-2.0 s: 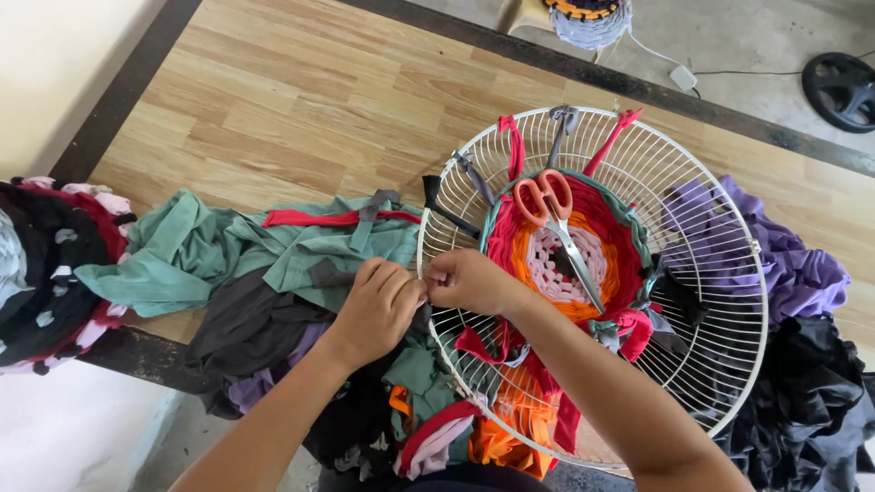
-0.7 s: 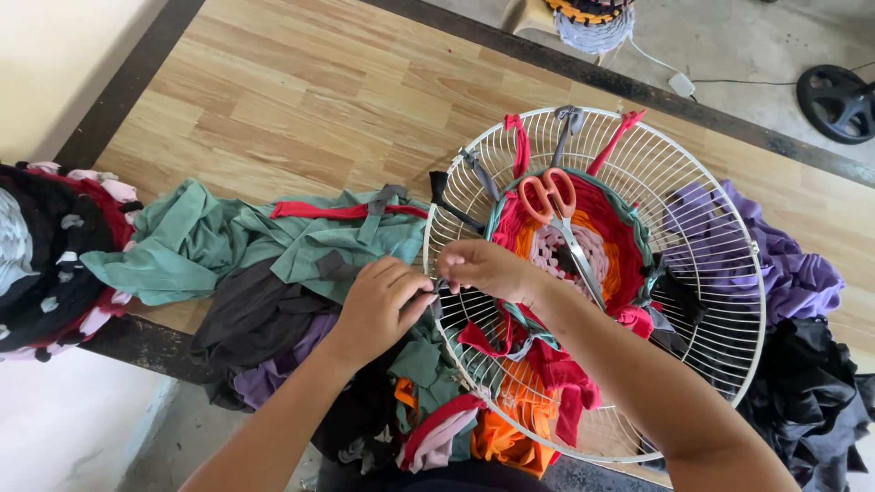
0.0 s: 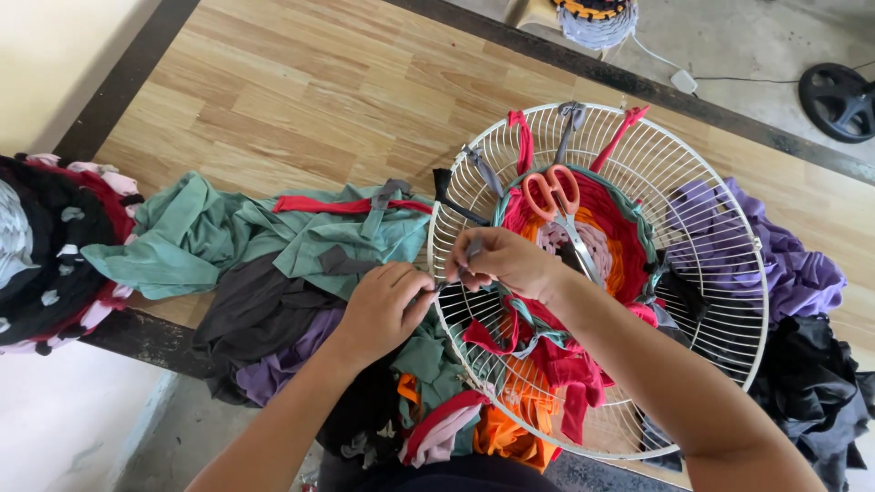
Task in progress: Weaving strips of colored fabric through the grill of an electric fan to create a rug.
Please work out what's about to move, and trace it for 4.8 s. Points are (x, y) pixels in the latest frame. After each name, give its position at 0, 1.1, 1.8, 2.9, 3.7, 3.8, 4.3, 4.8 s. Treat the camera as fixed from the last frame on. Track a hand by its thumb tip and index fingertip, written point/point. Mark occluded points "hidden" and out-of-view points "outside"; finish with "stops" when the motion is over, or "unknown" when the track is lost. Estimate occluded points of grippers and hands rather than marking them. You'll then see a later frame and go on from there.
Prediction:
gray fabric strip: (462, 262) (493, 248) (472, 230) (481, 234) (490, 242) (488, 244) (493, 237) (494, 225)
left hand: (434, 298)/(426, 289) (508, 303)/(500, 293) (477, 238)/(471, 238) (481, 244)/(487, 241) (492, 259)/(484, 258) (492, 255)/(479, 269) (484, 249)/(473, 258) (487, 242)/(484, 246)
right hand: (466, 266)/(461, 263) (485, 229)/(477, 225) (481, 225)/(475, 213) (494, 237)/(492, 231) (499, 233)/(508, 237) (498, 236)/(507, 238) (507, 239)/(494, 231) (517, 231)/(512, 221)

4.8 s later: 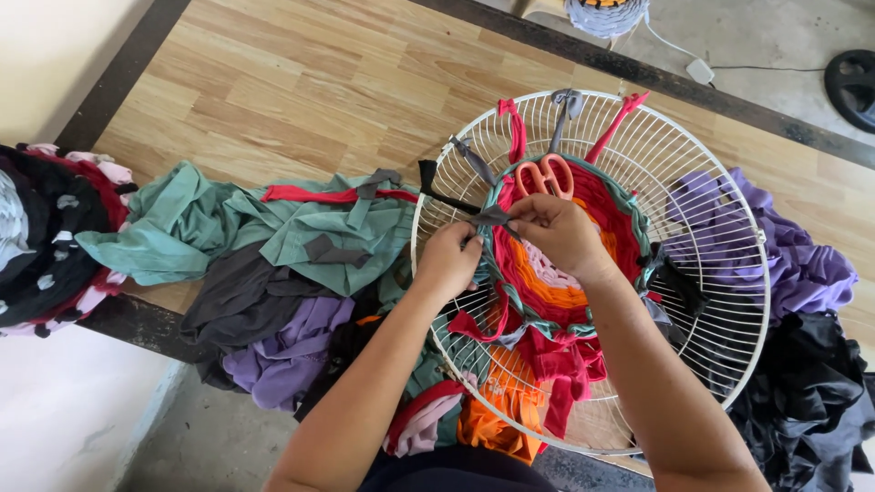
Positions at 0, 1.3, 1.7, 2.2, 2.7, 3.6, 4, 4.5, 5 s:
gray fabric strip: (489, 220) (489, 231) (479, 248) (480, 247) (484, 256) (484, 243) stops
left hand: (482, 237)/(480, 241) (487, 249)/(481, 247) (466, 254)/(463, 247) (473, 246)/(463, 243) (469, 257)/(465, 254) (479, 244)/(472, 245) (479, 247)/(470, 249) (485, 258)/(472, 253) (483, 264)/(482, 260)
right hand: (513, 226)/(508, 216) (500, 235)/(506, 246) (496, 265)/(479, 229) (485, 272)/(470, 234) (490, 272)/(478, 245) (493, 240)/(488, 231) stops

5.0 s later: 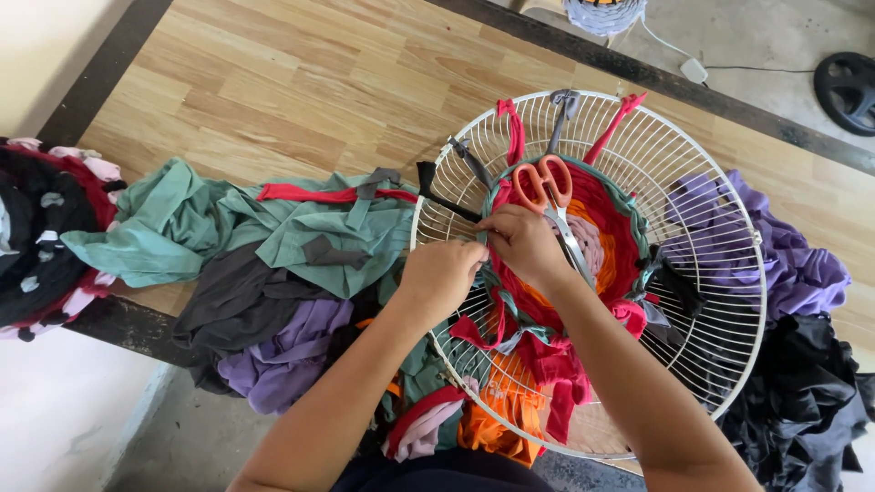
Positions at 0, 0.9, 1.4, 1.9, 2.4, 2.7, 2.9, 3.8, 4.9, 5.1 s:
gray fabric strip: (484, 243) (476, 260) (463, 255) (458, 235) (464, 246) (470, 236) (464, 240) (473, 230) (485, 244) (486, 242)
left hand: (479, 263)/(478, 260) (474, 256)/(457, 259) (456, 239)/(434, 244) (474, 241)/(461, 225) (474, 255)/(467, 248) (467, 266)/(463, 265) (470, 260)/(466, 255) (477, 244)/(465, 248) (481, 253)/(471, 241) (484, 253)/(476, 249)
right hand: (490, 238)/(482, 225) (477, 272)/(474, 260) (468, 267)/(471, 260) (472, 249)/(465, 238) (464, 248)/(452, 238) (495, 228)/(493, 208) (475, 264)/(468, 246) (487, 231)/(476, 220) (497, 237)/(496, 245) (495, 240)/(501, 248)

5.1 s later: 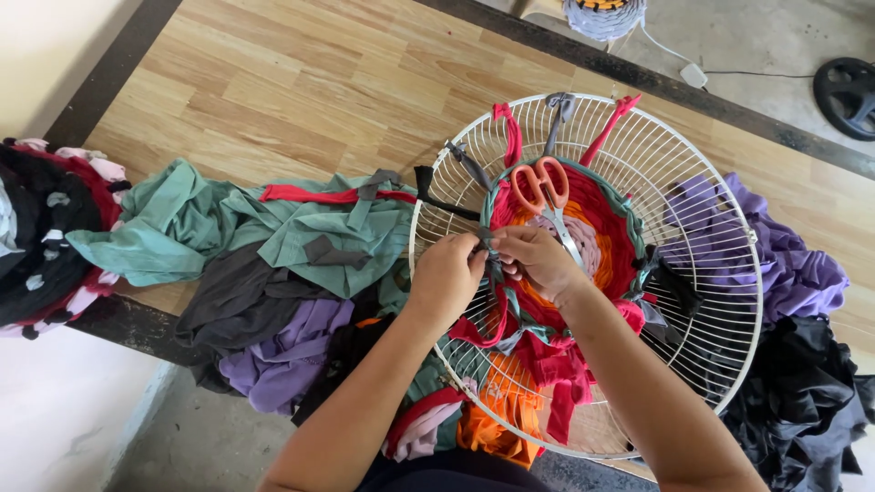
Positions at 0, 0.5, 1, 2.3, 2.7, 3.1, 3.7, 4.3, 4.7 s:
gray fabric strip: (487, 243) (474, 252) (472, 263) (481, 253) (480, 249) (475, 254) (472, 261) (472, 272) (471, 270)
left hand: (485, 254)/(477, 250) (470, 277)/(466, 272) (462, 265)/(458, 260) (470, 261)/(472, 251) (478, 267)/(479, 262) (461, 268)/(461, 264) (469, 271)/(459, 266) (472, 279)/(457, 287) (474, 279)/(459, 282)
right hand: (496, 241)/(501, 249) (490, 257)/(471, 240) (481, 275)/(484, 261) (493, 255)/(476, 241) (493, 252)/(478, 241) (481, 277)/(469, 246) (475, 278)/(475, 259) stops

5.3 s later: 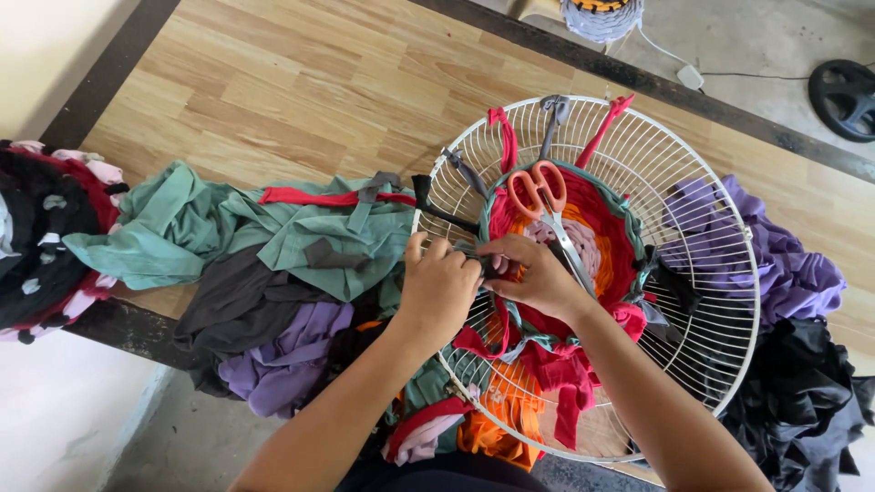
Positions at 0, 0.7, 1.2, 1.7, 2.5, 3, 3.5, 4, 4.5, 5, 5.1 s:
gray fabric strip: (484, 265) (484, 289) (484, 309) stops
black fabric strip: (439, 213) (439, 213) (440, 237) (426, 239) (426, 251) (425, 248) (420, 251) (415, 257) stops
left hand: (476, 280)/(467, 278) (487, 302)/(476, 307) (419, 243)/(419, 230) (414, 265)/(415, 243) (416, 264)/(413, 250) (417, 257)/(412, 246) (411, 261)/(409, 250) stops
right hand: (487, 290)/(478, 253) (486, 290)/(477, 279) (458, 263)/(454, 253) (429, 264)/(427, 247) (435, 262)/(433, 247) (435, 257)/(436, 243) (428, 268)/(426, 252) (422, 275)/(427, 269) (418, 270)/(425, 262) (424, 273)/(423, 258) (424, 267)/(423, 254)

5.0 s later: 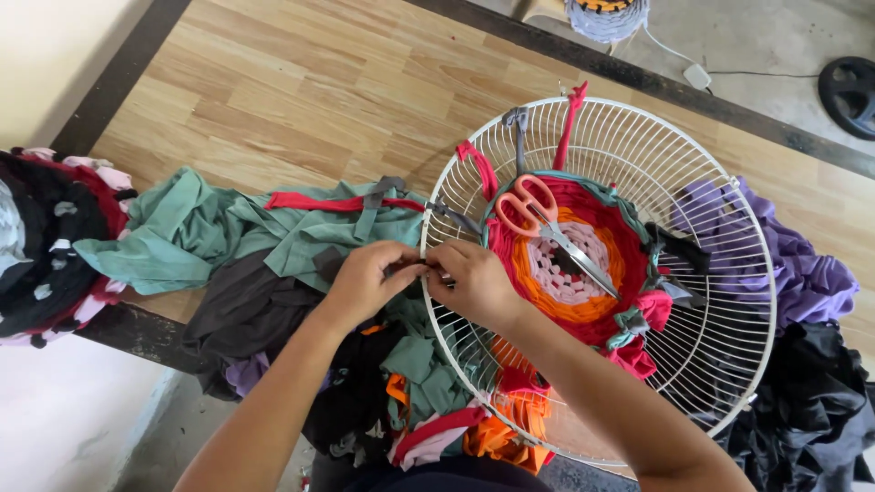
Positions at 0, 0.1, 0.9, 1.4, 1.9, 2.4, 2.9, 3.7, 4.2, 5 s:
black fabric strip: (424, 262) (425, 261) (422, 265) (436, 259) (463, 232) (475, 240) (493, 245) (483, 244) (477, 248) (483, 238)
left hand: (421, 271)/(417, 257) (417, 268)/(417, 257) (412, 268)/(408, 258) (411, 262)/(398, 254) (413, 246)/(408, 222) (473, 264)/(468, 264) (484, 280)/(463, 268) (466, 277)/(462, 268) (473, 274)/(467, 270) (482, 258)/(474, 254)
right hand: (430, 274)/(429, 259) (431, 268)/(430, 255) (434, 277)/(430, 261) (493, 240)/(480, 236) (464, 246)/(463, 233) (484, 245)/(483, 235) (509, 257)/(504, 241) (506, 254)/(498, 239) (486, 264)/(485, 252) (497, 257)/(495, 240)

